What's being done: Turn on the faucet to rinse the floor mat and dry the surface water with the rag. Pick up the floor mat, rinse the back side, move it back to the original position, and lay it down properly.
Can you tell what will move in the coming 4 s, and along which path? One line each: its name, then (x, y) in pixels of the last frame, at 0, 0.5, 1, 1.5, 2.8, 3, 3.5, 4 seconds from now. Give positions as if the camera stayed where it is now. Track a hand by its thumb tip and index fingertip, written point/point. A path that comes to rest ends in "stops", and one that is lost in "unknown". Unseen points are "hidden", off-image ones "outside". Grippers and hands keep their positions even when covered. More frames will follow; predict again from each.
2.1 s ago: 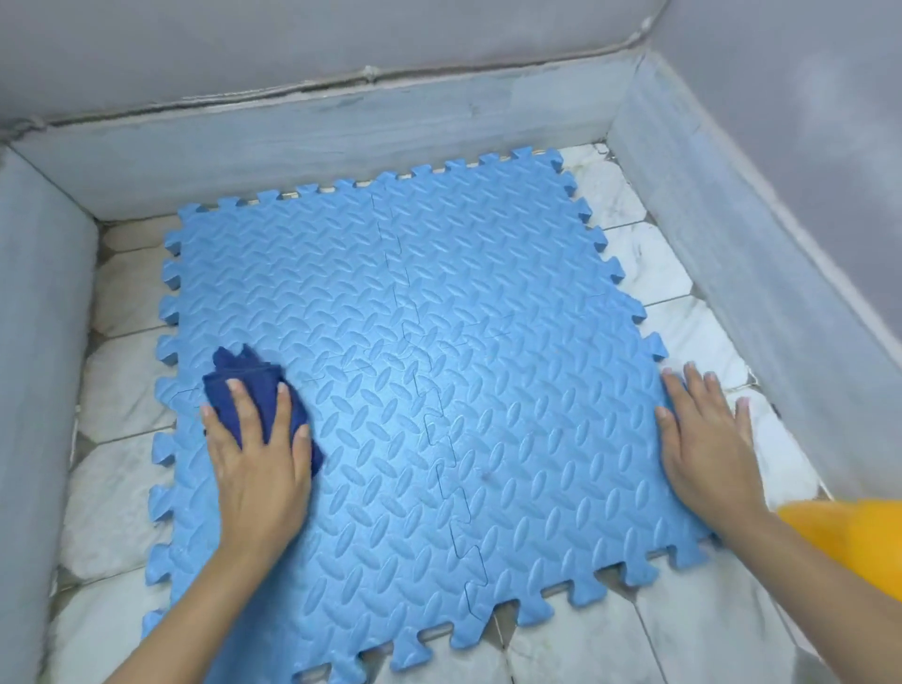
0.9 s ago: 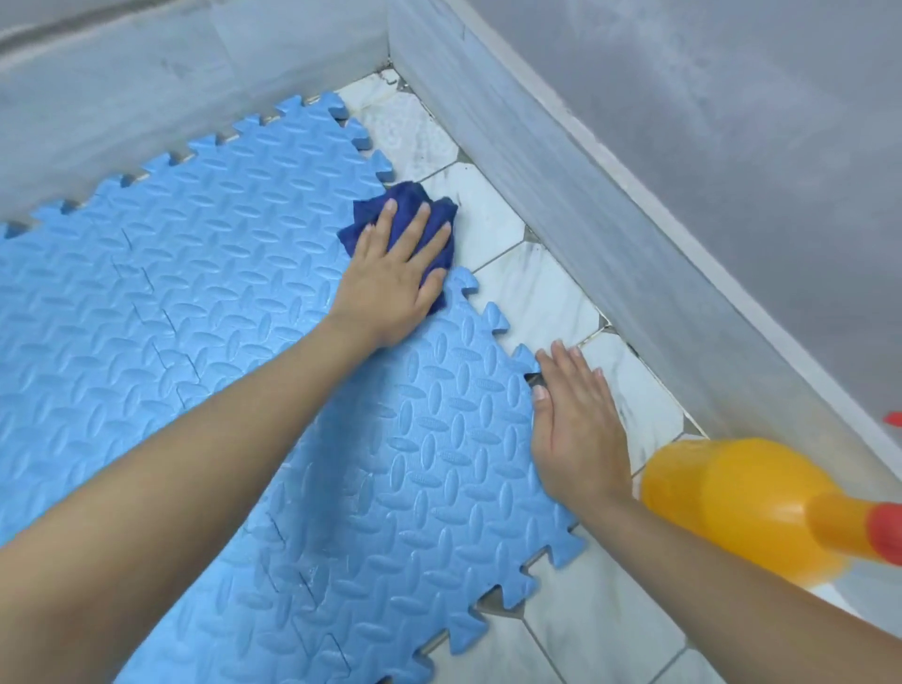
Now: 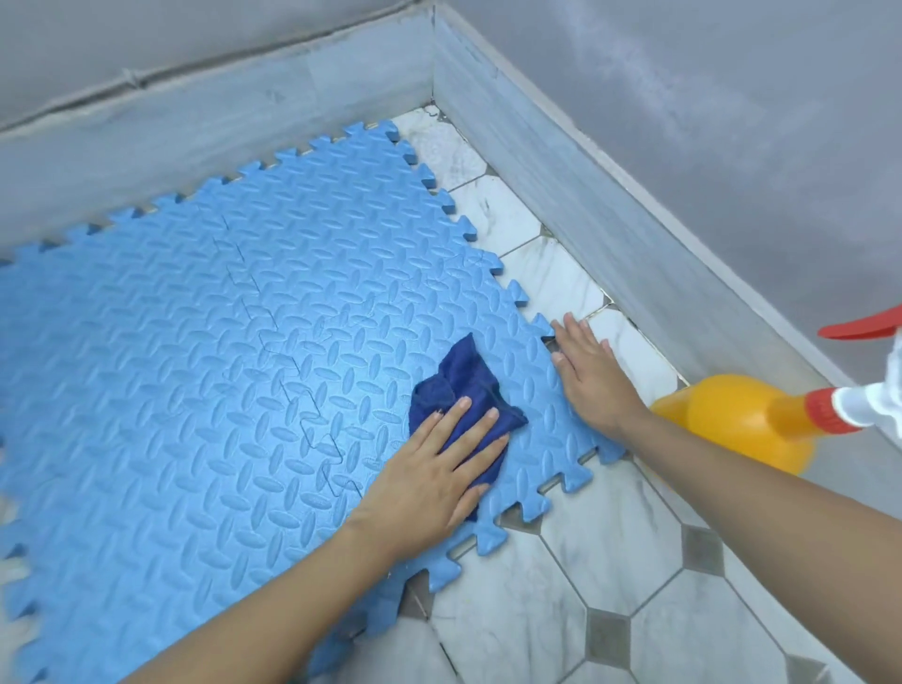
blue foam floor mat: (279, 369) (279, 369) (279, 369) (279, 369) (309, 368) (310, 362) (181, 226) (95, 75)
dark blue rag: (462, 409) (428, 429) (526, 432) (567, 453) (567, 453) (567, 453) hidden hidden
left hand: (477, 480)/(491, 433) (469, 493)/(480, 446) (578, 473)/(572, 435) (643, 520)/(625, 456) (73, 406)/outside (36, 377)/outside outside outside
right hand: (557, 349)/(555, 317) (557, 368)/(545, 349) (662, 544)/(665, 476) (746, 618)/(755, 539) (372, 256)/(437, 207) (392, 218)/(460, 192) outside outside

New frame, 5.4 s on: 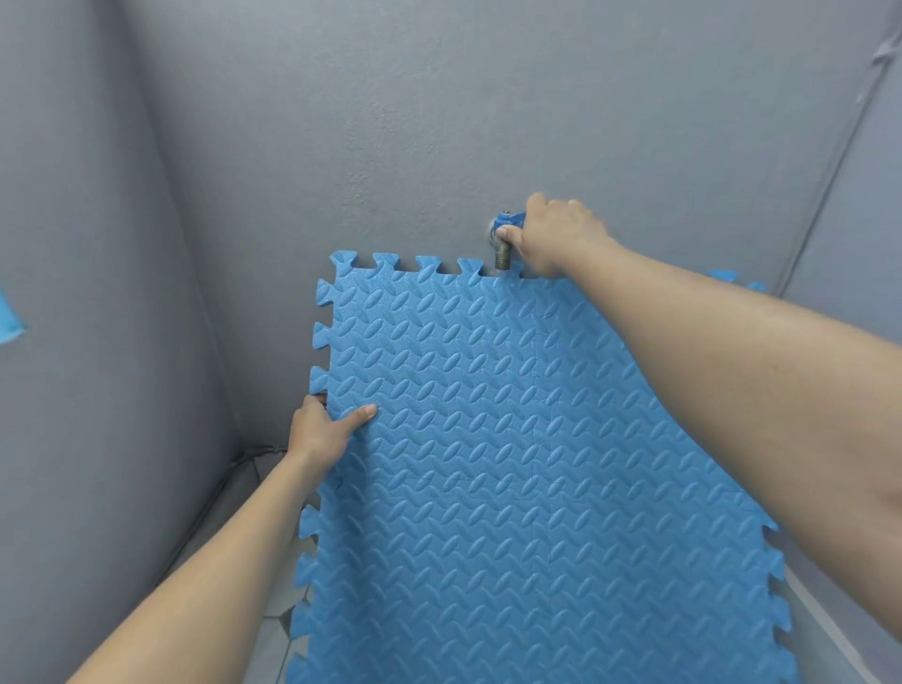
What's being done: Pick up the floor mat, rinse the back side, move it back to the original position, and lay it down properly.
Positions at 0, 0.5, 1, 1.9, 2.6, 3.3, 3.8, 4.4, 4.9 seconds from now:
blue foam floor mat: (543, 487) (557, 490) (415, 490) (499, 488) (440, 501) (467, 503) (472, 504) (474, 518) (475, 567)
left hand: (381, 401)/(338, 397) (406, 408)/(378, 402) (245, 401)/(200, 399) (320, 418)/(283, 420) (284, 413)/(232, 418) (302, 420)/(254, 418) (317, 422)/(266, 423) (311, 430)/(265, 431) (285, 474)/(249, 472)
right hand: (504, 223)/(540, 214) (505, 223)/(544, 213) (505, 220)/(547, 209) (364, 440)/(364, 395) outside/(389, 675) (467, 416)/(470, 367) (569, 302)/(570, 212) (611, 334)/(645, 267) (688, 474)/(712, 485)

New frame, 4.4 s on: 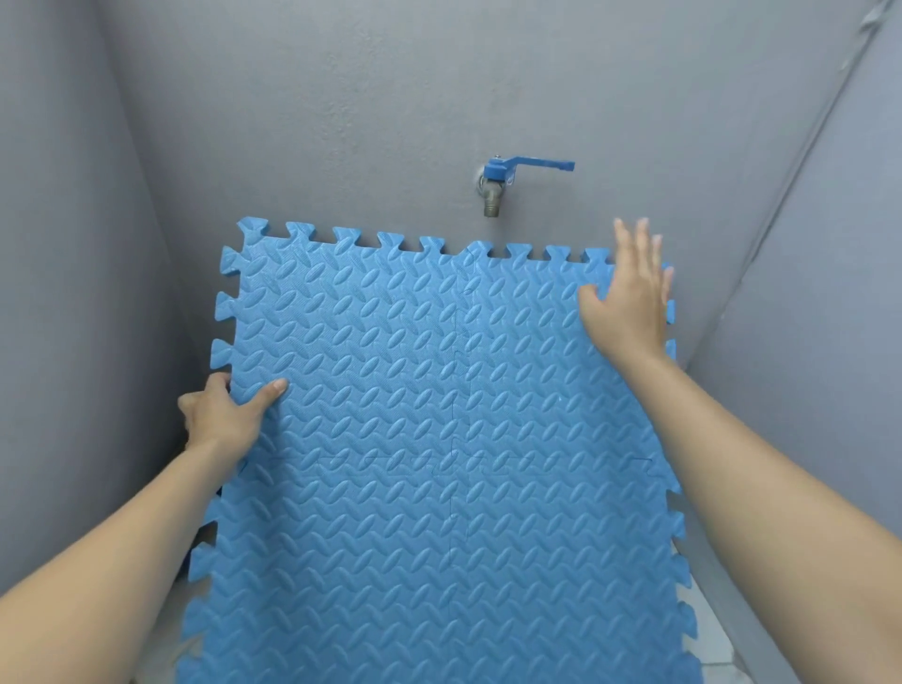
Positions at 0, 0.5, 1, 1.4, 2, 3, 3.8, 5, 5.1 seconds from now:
blue foam floor mat: (451, 465) (458, 523) (485, 363) outside hidden hidden hidden hidden hidden
left hand: (286, 378)/(236, 379) (260, 419)/(219, 418) (87, 192)/outside unknown
right hand: (593, 289)/(629, 222) (656, 423)/(675, 435) (823, 183)/(840, 229) outside unknown

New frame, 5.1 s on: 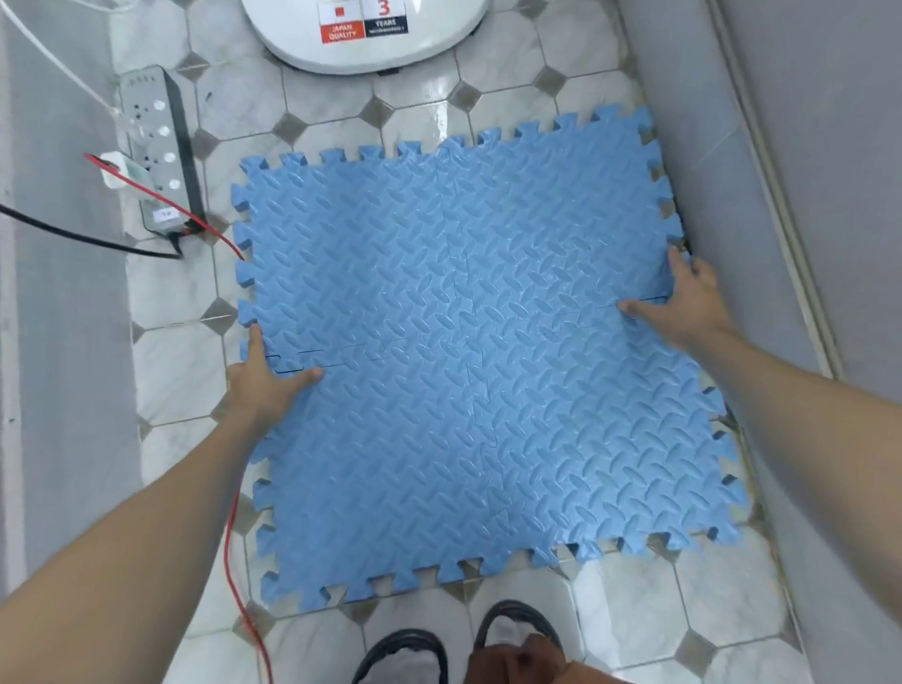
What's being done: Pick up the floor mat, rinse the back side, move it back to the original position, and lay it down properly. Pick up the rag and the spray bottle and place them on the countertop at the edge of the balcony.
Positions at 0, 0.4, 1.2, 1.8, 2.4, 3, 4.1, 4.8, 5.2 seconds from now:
blue foam floor mat: (472, 350) (470, 341) (460, 363) (460, 363) hidden hidden hidden hidden hidden
right hand: (622, 301)/(679, 247) (622, 320)/(674, 262) unknown

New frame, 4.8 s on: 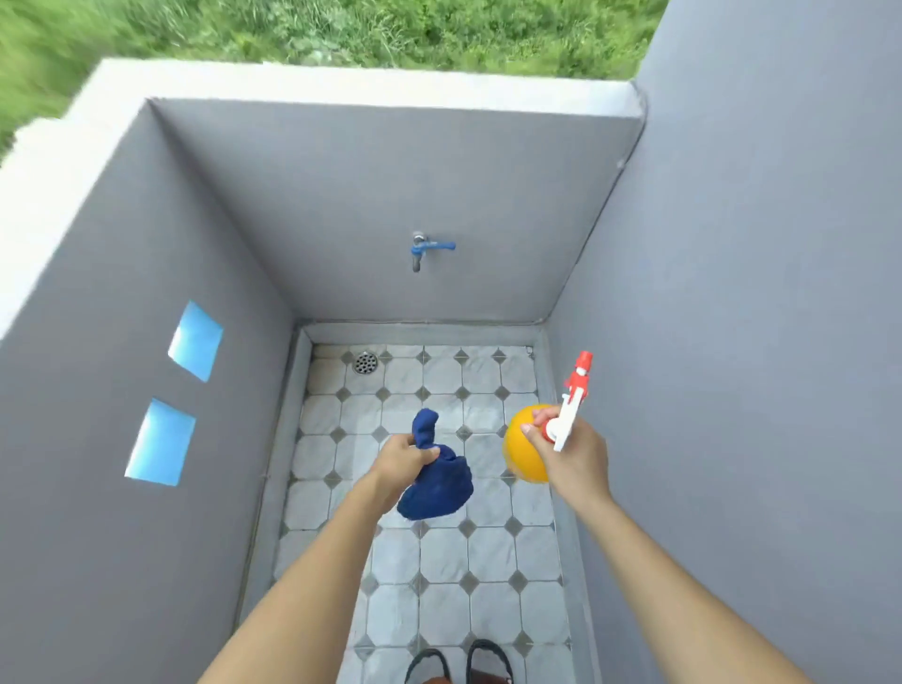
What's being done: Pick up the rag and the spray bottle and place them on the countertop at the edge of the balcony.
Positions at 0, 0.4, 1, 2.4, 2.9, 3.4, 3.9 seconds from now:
dark blue rag: (437, 477) (329, 327) (315, 34) (396, 37) (384, 76) (386, 82) (391, 86)
yellow spray bottle with red and white trigger: (537, 440) (491, 302) (484, 70) (487, 3) (485, 11) stops
left hand: (432, 458)/(439, 454) (329, 250)/(359, 248) outside (388, 17)/(397, 27) (366, 81)/(369, 88) (388, 75)/(369, 71) (394, 131)/(377, 59)
right hand: (526, 427)/(534, 427) (467, 226)/(497, 255) outside/(478, 4) outside outside stops

